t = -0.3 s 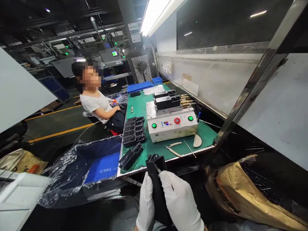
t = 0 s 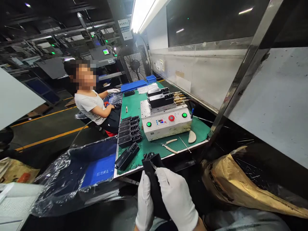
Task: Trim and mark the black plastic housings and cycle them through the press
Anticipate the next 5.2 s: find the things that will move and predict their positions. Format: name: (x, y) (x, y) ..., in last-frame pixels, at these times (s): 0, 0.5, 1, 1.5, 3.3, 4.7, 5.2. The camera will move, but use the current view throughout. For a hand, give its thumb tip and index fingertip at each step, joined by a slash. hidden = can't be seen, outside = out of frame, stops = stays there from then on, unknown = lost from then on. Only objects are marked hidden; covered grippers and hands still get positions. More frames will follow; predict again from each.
black plastic housing: (155, 183) (153, 176) (153, 177) (152, 177) (150, 165) hidden hidden
small deburring knife: (154, 167) (156, 166) (161, 161) (165, 161) (150, 190) (128, 182) (136, 180)
left hand: (145, 174)/(150, 166) (147, 176)/(147, 167) (151, 180)/(144, 167) (143, 164)/(155, 167) (142, 153)/(153, 154) unknown
right hand: (160, 169)/(153, 177) (161, 167)/(154, 176) (166, 164)/(158, 176) (169, 163)/(166, 175) (153, 183)/(166, 188) (132, 184)/(129, 186) (138, 179)/(138, 189)

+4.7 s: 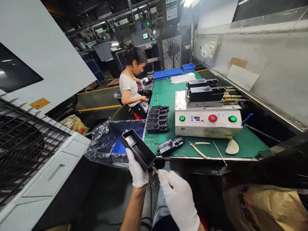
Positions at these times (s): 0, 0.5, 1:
small deburring knife: (157, 171) (165, 172) (171, 171)
right hand: (162, 175)/(157, 174) (168, 173)/(164, 180) (176, 171)/(174, 181)

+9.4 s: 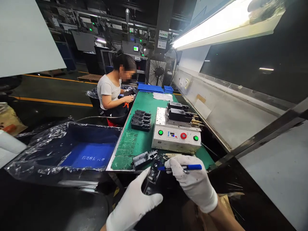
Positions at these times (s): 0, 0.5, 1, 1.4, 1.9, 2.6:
black plastic housing: (155, 178) (154, 177) (143, 158) (141, 158) (139, 157) (117, 167)
blue marker pen: (180, 167) (172, 172) (174, 212) (153, 206) (164, 203) (155, 217)
left hand: (160, 194)/(159, 165) (164, 188)/(157, 162) (148, 156)/(145, 149) (145, 151)/(143, 145) (143, 150)/(139, 143) (119, 150)/(128, 147)
right hand: (169, 158)/(167, 170) (161, 165)/(160, 174) (165, 202)/(156, 200) (146, 200)/(140, 193) (158, 196)/(151, 194) (150, 206)/(141, 202)

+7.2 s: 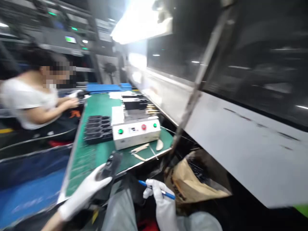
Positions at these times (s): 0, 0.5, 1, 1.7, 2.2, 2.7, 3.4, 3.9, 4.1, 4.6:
black plastic housing: (110, 167) (76, 158) (88, 156) (70, 163) (72, 164) (79, 165) (95, 196) (93, 198) (111, 196) (119, 188)
blue marker pen: (156, 189) (129, 192) (129, 197) (130, 198) (125, 205) (128, 200) (150, 149) (148, 144) (153, 147) (154, 151)
left hand: (115, 171)/(112, 163) (100, 157)/(93, 152) (107, 154)/(101, 150) (88, 158)/(91, 161) (93, 158)/(92, 166) (93, 163)/(100, 162) (110, 179)/(120, 188) (112, 177)/(123, 189) (116, 189)/(128, 177) (128, 192)/(128, 175)
right hand: (151, 181)/(142, 184) (121, 187)/(113, 187) (122, 192)/(113, 192) (125, 191)/(117, 189) (118, 197)/(107, 200) (117, 193)/(110, 193) (139, 145)/(137, 150) (139, 138)/(138, 145) (143, 144)/(141, 151) (144, 146)/(144, 156)

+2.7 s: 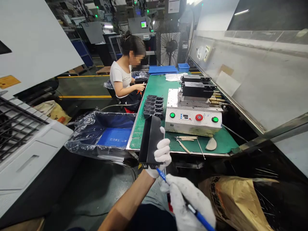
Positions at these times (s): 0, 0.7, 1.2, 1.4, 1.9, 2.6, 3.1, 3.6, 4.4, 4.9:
black plastic housing: (151, 141) (158, 175) (160, 181) (176, 191) (179, 182) (178, 181) (174, 178) (169, 178) (157, 115) (160, 121)
blue marker pen: (185, 200) (221, 155) (219, 147) (230, 157) (228, 161) (209, 163) (210, 173) (191, 168) (254, 114) (234, 117)
left hand: (153, 138)/(158, 140) (163, 159)/(171, 173) (167, 160)/(177, 180) (173, 177)/(182, 170) (181, 186)/(179, 165) (179, 189)/(184, 170) (179, 185)/(183, 170) (178, 179)/(181, 167) (154, 122)/(156, 117) unknown
right hand: (175, 184)/(169, 179) (206, 145)/(200, 148) (209, 136)/(202, 142) (216, 146)/(207, 152) (215, 149)/(208, 160) (195, 155)/(191, 163) (192, 163)/(189, 170) (179, 163)/(177, 167) (246, 110)/(239, 115) (227, 118)/(227, 122)

